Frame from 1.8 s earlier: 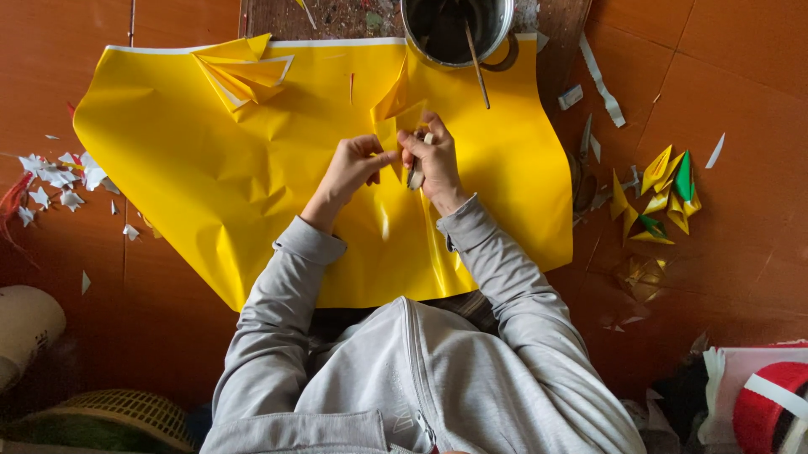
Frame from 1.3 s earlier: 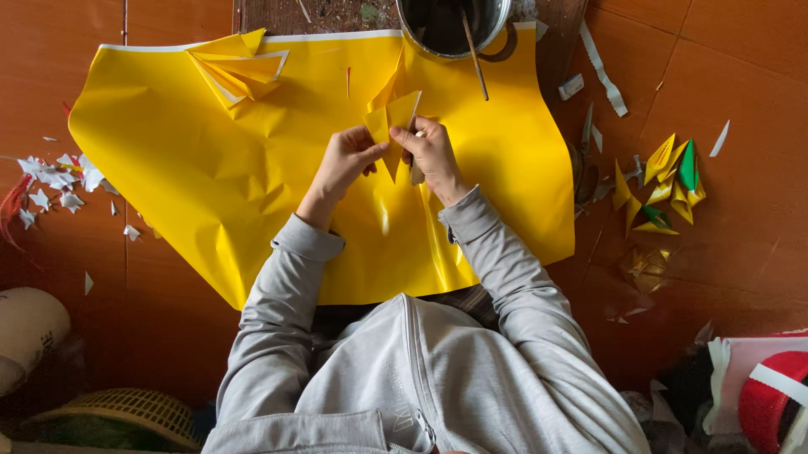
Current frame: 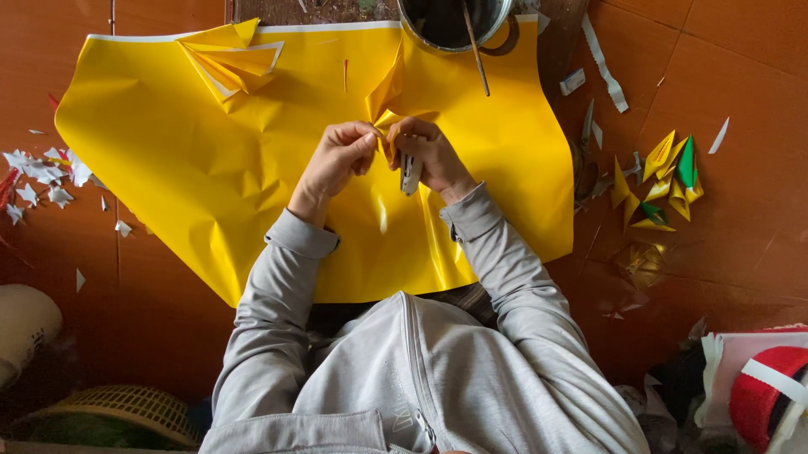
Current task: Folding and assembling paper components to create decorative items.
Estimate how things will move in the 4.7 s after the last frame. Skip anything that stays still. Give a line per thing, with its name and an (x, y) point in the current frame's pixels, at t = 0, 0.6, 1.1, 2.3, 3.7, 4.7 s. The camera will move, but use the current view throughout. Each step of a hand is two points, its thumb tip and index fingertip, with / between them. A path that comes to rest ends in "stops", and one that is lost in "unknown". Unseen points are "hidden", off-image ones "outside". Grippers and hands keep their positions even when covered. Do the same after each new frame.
small white stapler: (410, 172) (403, 163) (411, 142) (398, 138) (405, 165) (407, 170)
folded yellow paper piece: (386, 134) (380, 132) (385, 125) (407, 118) (383, 103) (383, 103)
folded yellow paper piece: (258, 58) (258, 58) (258, 58) (258, 58) (373, 138) (380, 138)
left hand: (372, 134)/(376, 139) (373, 140)/(375, 115) (374, 133)/(380, 140) (378, 141)/(382, 125) (370, 129)/(369, 128) (373, 126)/(375, 125)
right hand: (401, 136)/(396, 137) (379, 155)/(380, 150) (385, 137)/(392, 107) (385, 132)/(391, 140) (392, 130)/(392, 128) (394, 130)/(394, 126)

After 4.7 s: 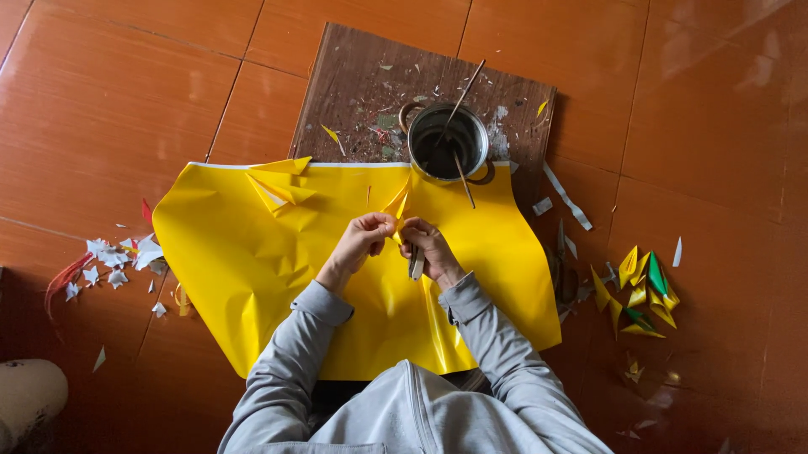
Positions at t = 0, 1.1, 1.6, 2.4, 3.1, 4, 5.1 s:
small white stapler: (417, 261) (406, 246) (427, 237) (411, 232) (413, 235) (424, 235) (421, 261)
folded yellow paper piece: (396, 230) (390, 236) (408, 226) (404, 201) (425, 219) (361, 185) (361, 185)
folded yellow paper piece: (290, 192) (290, 192) (290, 192) (290, 192) (290, 192) (320, 166) (403, 228)
left hand: (390, 225)/(392, 224) (388, 232)/(390, 211) (400, 228)/(407, 235) (387, 215)/(389, 216) (394, 238)/(398, 225) (310, 184)/(313, 184) (392, 228)/(394, 227)
right hand: (407, 228)/(407, 226) (392, 243)/(391, 243) (408, 232)/(415, 218) (407, 224)/(405, 218) (408, 227)/(411, 232) (413, 220)/(412, 217) (411, 229)/(410, 227)

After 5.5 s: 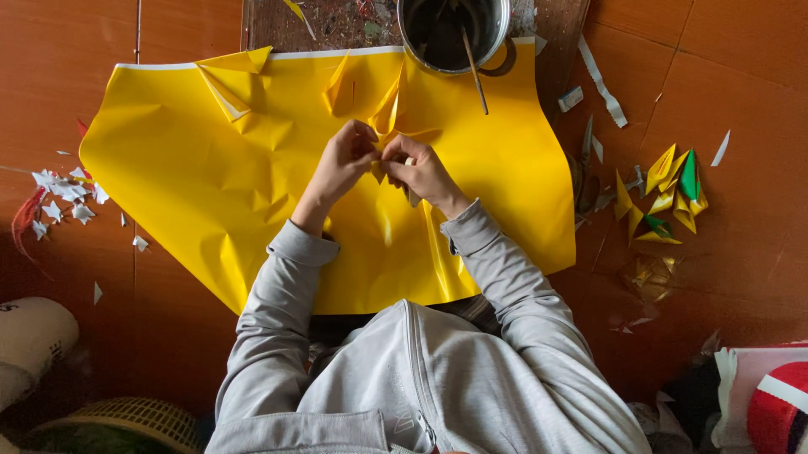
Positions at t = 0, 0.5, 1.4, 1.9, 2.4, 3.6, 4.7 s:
small white stapler: (412, 187) (416, 152) (398, 157) (410, 139) (409, 148) (402, 164) (413, 181)
folded yellow paper piece: (380, 156) (388, 145) (406, 132) (385, 126) (355, 116) stops
folded yellow paper piece: (229, 93) (229, 93) (229, 93) (229, 93) hidden (232, 106) (388, 143)
left hand: (375, 153)/(371, 139) (380, 150)/(385, 155) (377, 148)/(378, 144) (363, 138)/(367, 135) (216, 94)/(211, 88) (250, 97)/(244, 95) (366, 149)/(367, 149)
right hand: (382, 163)/(385, 162) (392, 145)/(400, 136) (387, 150)/(391, 154) (405, 131)/(402, 129) (415, 130)/(402, 130) (386, 149)/(383, 146) (411, 140)/(405, 142)

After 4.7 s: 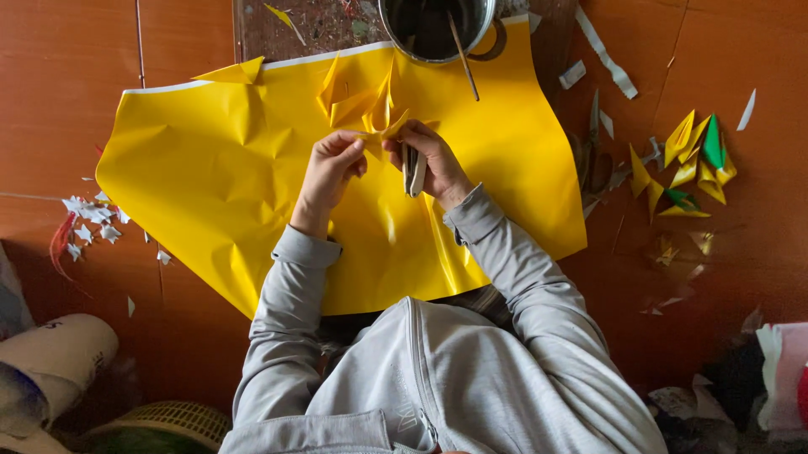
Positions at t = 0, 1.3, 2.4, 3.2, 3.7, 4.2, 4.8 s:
small white stapler: (413, 169) (410, 179) (400, 142) (393, 154) (408, 129) (419, 133) (410, 186)
folded yellow paper piece: (383, 134) (379, 151) (366, 108) (404, 136) (367, 107) stops
folded yellow paper piece: (236, 73) (236, 73) (236, 73) (236, 73) (236, 73) (252, 78) (359, 120)
left hand: (363, 142)/(364, 142) (373, 152)/(372, 130) (353, 135)/(358, 138) (366, 144)/(366, 138) (356, 141)/(358, 137) (258, 80)/(228, 66) (357, 116)/(356, 105)
right hand: (406, 128)/(401, 131) (379, 165)/(383, 163) (405, 133)/(392, 125) (381, 150)/(380, 153) (404, 132)/(405, 128) (421, 136)/(413, 106) (391, 151)/(386, 142)

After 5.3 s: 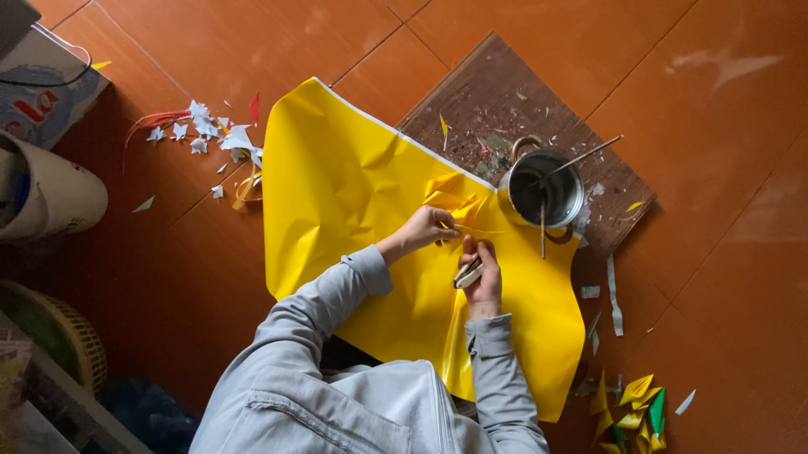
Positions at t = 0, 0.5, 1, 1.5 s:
left hand: (457, 234)/(452, 231) (460, 220)/(470, 226) (465, 227)/(465, 234) (459, 239)/(464, 228)
right hand: (484, 243)/(485, 240) (495, 242)/(489, 238) (485, 243)/(480, 240) (462, 246)/(465, 244)

